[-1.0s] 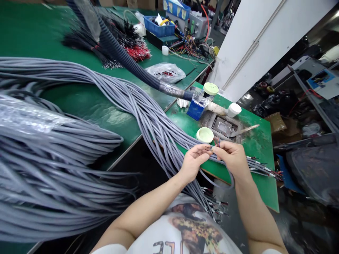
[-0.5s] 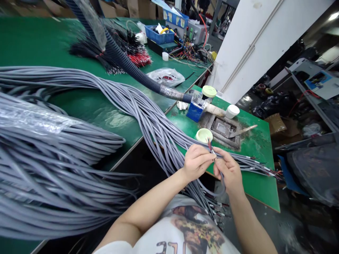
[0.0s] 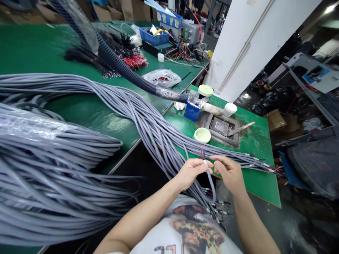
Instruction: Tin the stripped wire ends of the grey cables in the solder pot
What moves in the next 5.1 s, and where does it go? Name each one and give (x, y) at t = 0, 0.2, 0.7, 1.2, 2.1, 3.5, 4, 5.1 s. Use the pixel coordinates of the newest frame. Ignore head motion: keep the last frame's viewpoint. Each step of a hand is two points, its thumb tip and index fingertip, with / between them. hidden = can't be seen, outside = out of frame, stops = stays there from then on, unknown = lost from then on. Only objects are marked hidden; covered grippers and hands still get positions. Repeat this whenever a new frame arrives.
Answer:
grey cable with stripped wire ends: (211, 183) (211, 190) (206, 188) (207, 185) (237, 142) (238, 135) (236, 134) (208, 182)
left hand: (208, 166)/(212, 169) (210, 176)/(213, 181) (206, 175)/(209, 177) (205, 173)/(207, 175) (190, 148)/(191, 142) (190, 151)/(191, 145) (190, 151)/(192, 146) (203, 168)/(207, 177)
right hand: (213, 163)/(209, 159) (207, 162)/(206, 166) (216, 150)/(214, 157) (207, 157)/(206, 165) (220, 124)/(216, 125) (232, 119)/(230, 120) (230, 119)/(228, 120) (212, 187)/(203, 185)

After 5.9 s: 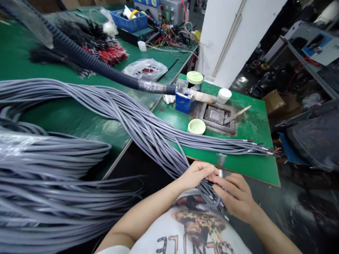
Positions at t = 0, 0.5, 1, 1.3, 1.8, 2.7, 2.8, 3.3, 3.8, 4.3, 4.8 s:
grey cable with stripped wire ends: hidden hidden (240, 169) (223, 176) (215, 178) (214, 177) (214, 177) (214, 176) (212, 177) (215, 178) (211, 183)
left hand: (214, 168)/(216, 176) (219, 152)/(219, 150) (215, 168)/(216, 166) (215, 177)/(217, 167) (213, 160)/(209, 162) (208, 151)/(207, 150) (207, 151)/(205, 151) (206, 153)/(203, 152) (205, 151)/(204, 150) (206, 155)/(204, 156) (205, 155)/(204, 157)
right hand: (223, 192)/(214, 189) (217, 195)/(211, 187) (258, 164)/(247, 162) (225, 167)/(220, 174) (213, 168)/(210, 175) (211, 166)/(207, 173) (211, 166)/(207, 172) (211, 165)/(207, 172) (209, 165)/(206, 173) (211, 162)/(205, 166) (208, 155)/(204, 155)

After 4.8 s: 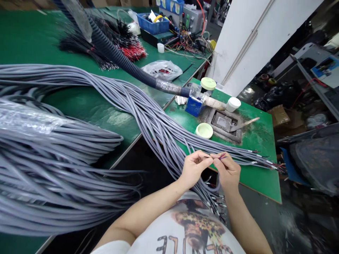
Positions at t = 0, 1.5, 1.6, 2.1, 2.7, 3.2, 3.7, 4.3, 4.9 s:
grey cable with stripped wire ends: (217, 188) (238, 145) (239, 143) (235, 141) (232, 150) (233, 150) (236, 142) (234, 142) (234, 170)
left hand: (212, 160)/(211, 161) (203, 157)/(207, 154) (202, 157)/(207, 154) (203, 157)/(206, 155) (203, 157)/(207, 155) (203, 157)/(207, 155) (203, 157)/(207, 155) (203, 157)/(207, 155) (215, 147)/(215, 141)
right hand: (215, 160)/(211, 159) (223, 120)/(227, 126) (228, 120)/(231, 125) (227, 121)/(229, 123) (209, 124)/(213, 129) (212, 124)/(215, 128) (228, 121)/(230, 124) (227, 121)/(229, 124) (220, 136)/(225, 145)

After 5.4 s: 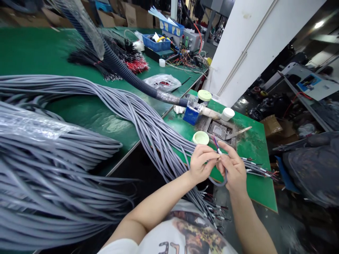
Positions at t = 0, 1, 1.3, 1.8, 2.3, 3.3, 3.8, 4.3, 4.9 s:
grey cable with stripped wire ends: (222, 183) (211, 186) (207, 186) (197, 181) (201, 178) (222, 144) (219, 146) (226, 138) (214, 137)
left hand: (217, 158)/(217, 156) (214, 168)/(217, 173) (209, 169)/(213, 173) (196, 157)/(199, 160) (197, 152)/(199, 155) (191, 151)/(193, 148) stops
right hand: (222, 154)/(220, 142) (227, 147)/(223, 150) (210, 157)/(209, 160) (203, 153)/(202, 155) (202, 167)/(193, 162) (212, 129)/(209, 129) (208, 130)/(205, 130) (226, 123)/(225, 123) (228, 122)/(225, 123)

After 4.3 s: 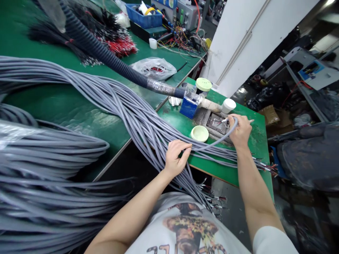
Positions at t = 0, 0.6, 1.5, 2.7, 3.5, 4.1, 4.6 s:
grey cable with stripped wire ends: (228, 134) (215, 133) (233, 177) (202, 191) (203, 197) (204, 203) (203, 201)
left hand: (190, 150)/(192, 147) (189, 151)/(191, 148) (197, 158)/(201, 154) (201, 174)/(208, 180) (199, 177)/(207, 184) (200, 184)/(206, 194) (198, 179)/(205, 190)
right hand: (229, 117)/(227, 117) (230, 115)/(227, 116) (228, 157)/(227, 149) (205, 196)/(194, 196) (209, 197)/(198, 197) (204, 174)/(205, 179) (206, 171)/(207, 175)

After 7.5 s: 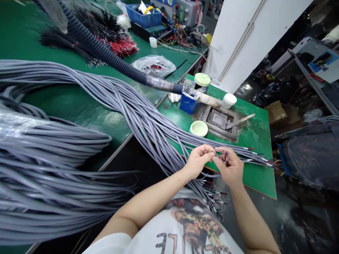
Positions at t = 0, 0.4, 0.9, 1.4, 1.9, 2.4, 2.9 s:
grey cable with stripped wire ends: (217, 174) (217, 175) (218, 174) (232, 144) (229, 143) (237, 161) hidden
left hand: (216, 154)/(213, 154) (216, 156)/(213, 155) (216, 150)/(214, 152) (203, 148)/(206, 143) (202, 148)/(206, 143) (202, 148)/(205, 145) (220, 160)/(220, 159)
right hand: (214, 158)/(215, 152) (217, 158)/(217, 160) (219, 150)/(217, 150) (227, 118)/(229, 124) (222, 120)/(224, 124) (259, 138)/(252, 144) (212, 219)/(213, 230)

